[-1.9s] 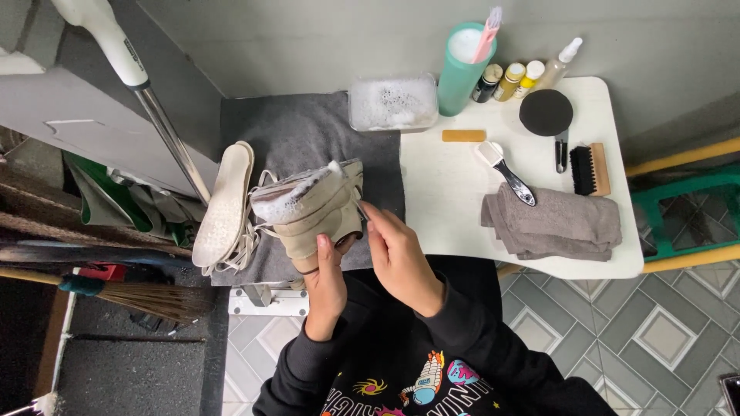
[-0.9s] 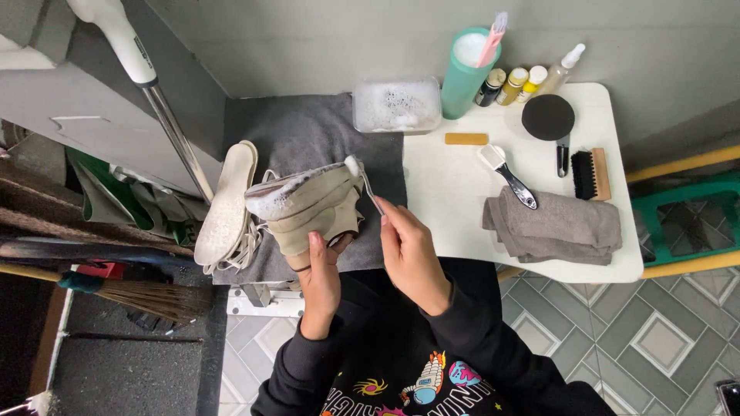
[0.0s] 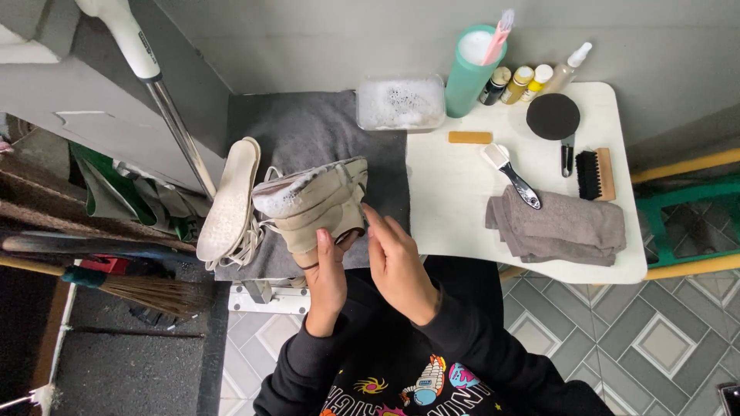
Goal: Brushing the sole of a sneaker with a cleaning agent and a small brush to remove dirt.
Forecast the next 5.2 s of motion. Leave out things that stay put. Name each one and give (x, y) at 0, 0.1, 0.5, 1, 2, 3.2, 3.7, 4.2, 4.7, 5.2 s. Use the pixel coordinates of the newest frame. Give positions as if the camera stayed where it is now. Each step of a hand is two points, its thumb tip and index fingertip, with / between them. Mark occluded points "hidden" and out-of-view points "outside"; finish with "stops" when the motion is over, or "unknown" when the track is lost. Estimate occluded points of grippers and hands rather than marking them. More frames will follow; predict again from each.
beige and brown sneaker: (313, 208) (314, 208) (310, 208) (315, 208) (314, 209) (309, 204) (313, 204) (326, 206) (328, 202) (336, 203)
small clear-handled toothbrush: (355, 196) (355, 200) (375, 184) (369, 194) (369, 183) (439, 154) (427, 169) (373, 190) (366, 197) (379, 196)
left hand: (321, 231)/(314, 201) (319, 230)/(314, 201) (313, 234)/(311, 206) (322, 233)/(319, 203) (320, 232)/(319, 204) (310, 227)/(307, 198) (309, 228)/(316, 203) (312, 227)/(326, 199) (325, 224)/(321, 190) (332, 226)/(329, 190)
right hand: (373, 231)/(361, 205) (372, 236)/(359, 210) (388, 217)/(379, 192) (385, 225)/(373, 204) (382, 217)/(373, 193) (450, 181)/(446, 164) (436, 191)/(431, 178) (384, 219)/(374, 210) (382, 231)/(370, 228) (389, 218)/(376, 215)

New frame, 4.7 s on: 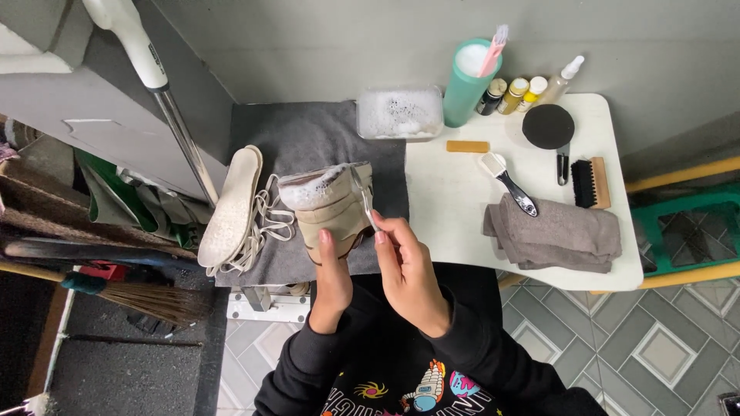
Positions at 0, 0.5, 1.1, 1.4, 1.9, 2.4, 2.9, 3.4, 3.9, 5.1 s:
beige and brown sneaker: (328, 208) (336, 209) (341, 210) (341, 210) (348, 213) (351, 213) (351, 218) (355, 217) (361, 217) (377, 222)
small clear-handled toothbrush: (365, 203) (379, 203) (381, 211) (382, 218) (389, 205) (410, 197) (409, 200) (413, 223) (408, 175) (430, 245)
left hand: (325, 229)/(322, 196) (332, 231)/(329, 197) (346, 229)/(336, 194) (346, 232)/(357, 199) (356, 234)/(348, 199) (357, 236)/(351, 202) (352, 242)/(350, 208) (359, 240)/(357, 206) (359, 228)/(366, 229) (376, 234)/(339, 248)
right hand: (381, 236)/(369, 234) (388, 224)/(376, 221) (395, 241)/(381, 241) (392, 256)/(379, 248) (406, 230)/(392, 226) (431, 234)/(417, 227) (439, 223)/(421, 216) (451, 240)/(430, 237) (448, 179)/(438, 181) (463, 249)/(464, 251)

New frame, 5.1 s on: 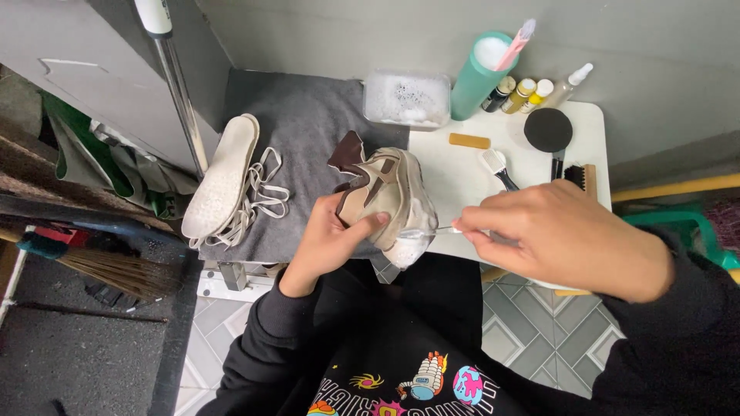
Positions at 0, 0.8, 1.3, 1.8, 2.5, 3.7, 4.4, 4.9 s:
beige and brown sneaker: (388, 202) (360, 191) (355, 185) (355, 184) (366, 204) (390, 191) (353, 183) (346, 191)
small clear-handled toothbrush: (439, 230) (446, 121) (456, 141) (445, 140) (426, 193) (440, 246) (470, 173) (409, 129)
left hand: (385, 214)/(347, 225) (351, 200)/(346, 207) (344, 188)/(344, 184) (342, 189)/(342, 182) (352, 222)/(342, 234) (381, 197)/(380, 204) (345, 178)/(341, 187) (330, 197)/(333, 197)
right hand: (475, 236)/(473, 238) (459, 148)/(454, 134) (469, 168)/(465, 154) (451, 164)/(451, 155) (459, 203)/(448, 203) (475, 263)/(470, 248) (496, 197)/(486, 195) (420, 161)/(417, 148)

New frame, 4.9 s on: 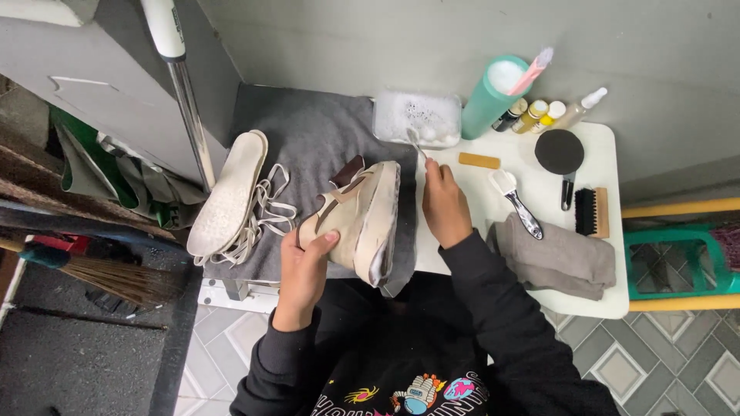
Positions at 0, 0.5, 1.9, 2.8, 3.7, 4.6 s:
beige and brown sneaker: (360, 220) (360, 218) (376, 240) (389, 241) stops
small clear-handled toothbrush: (421, 149) (426, 161) (426, 245) (457, 248) (450, 280) (450, 282)
left hand: (343, 227)/(345, 226) (341, 225)/(341, 223) (358, 245)/(336, 268) (377, 245)/(336, 268) (383, 230)/(345, 256) (384, 241)/(345, 263)
right hand: (431, 182)/(428, 169) (437, 183)/(435, 173) (449, 261)/(453, 273) (478, 271)/(478, 277) (475, 304)/(477, 305) (483, 302)/(481, 298)

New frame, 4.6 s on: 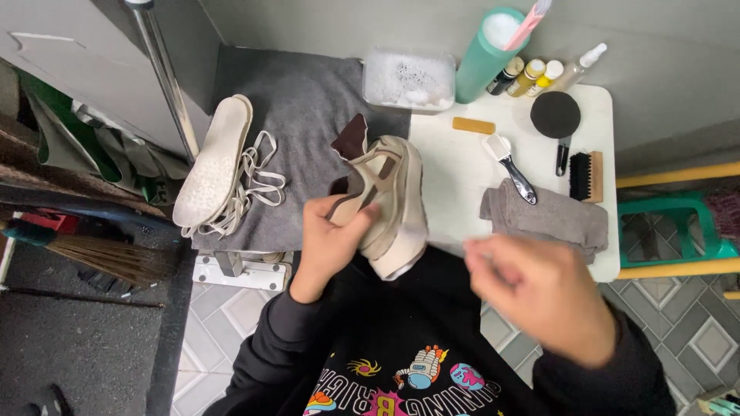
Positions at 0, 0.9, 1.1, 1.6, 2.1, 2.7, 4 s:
beige and brown sneaker: (385, 202) (370, 208) (371, 208) (366, 206) (361, 210) (356, 209) (350, 209)
small clear-handled toothbrush: (443, 243) (410, 257) (414, 261) (409, 253) (442, 119) (417, 130) (414, 187)
left hand: (375, 204)/(335, 227) (354, 213)/(328, 244) (352, 213)/(317, 241) (340, 213)/(321, 240) (333, 216)/(319, 237) (321, 209)/(309, 230) (306, 210)/(293, 230)
right hand: (475, 262)/(474, 258) (431, 271)/(438, 283) (442, 277)/(440, 275) (433, 273)/(433, 279) (454, 142)/(454, 134) (431, 152)/(427, 144) (431, 203)/(431, 206)

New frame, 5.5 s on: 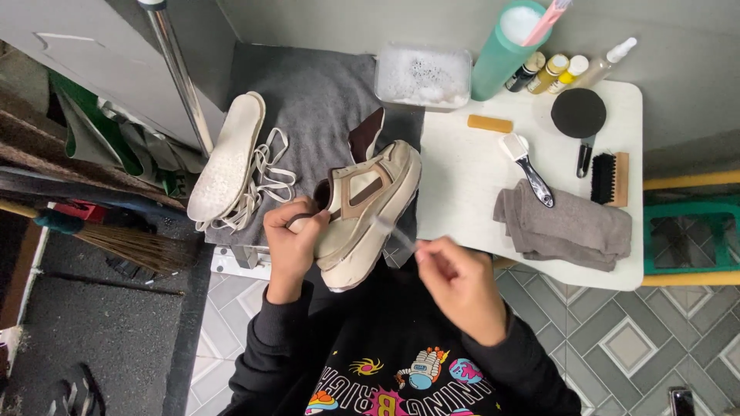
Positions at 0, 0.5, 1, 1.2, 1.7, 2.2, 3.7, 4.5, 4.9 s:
beige and brown sneaker: (363, 210) (362, 210) (354, 206) (356, 204) (356, 206) (341, 204) stops
small clear-handled toothbrush: (400, 236) (393, 250) (400, 225) (370, 278) (383, 244) (425, 130) (427, 156) (415, 184) (463, 120)
left hand: (328, 212)/(315, 233) (325, 210)/(309, 232) (311, 203)/(300, 224) (312, 206)/(298, 228) (315, 206)/(304, 227) (294, 207)/(288, 222) (287, 210)/(278, 221) stops
right hand: (422, 258)/(419, 264) (413, 263)/(411, 269) (415, 241)/(415, 254) (393, 293)/(392, 291) (400, 260)/(404, 264) (445, 149)/(443, 145) (447, 167)/(442, 167) (435, 202)/(433, 207) (478, 148)/(476, 142)

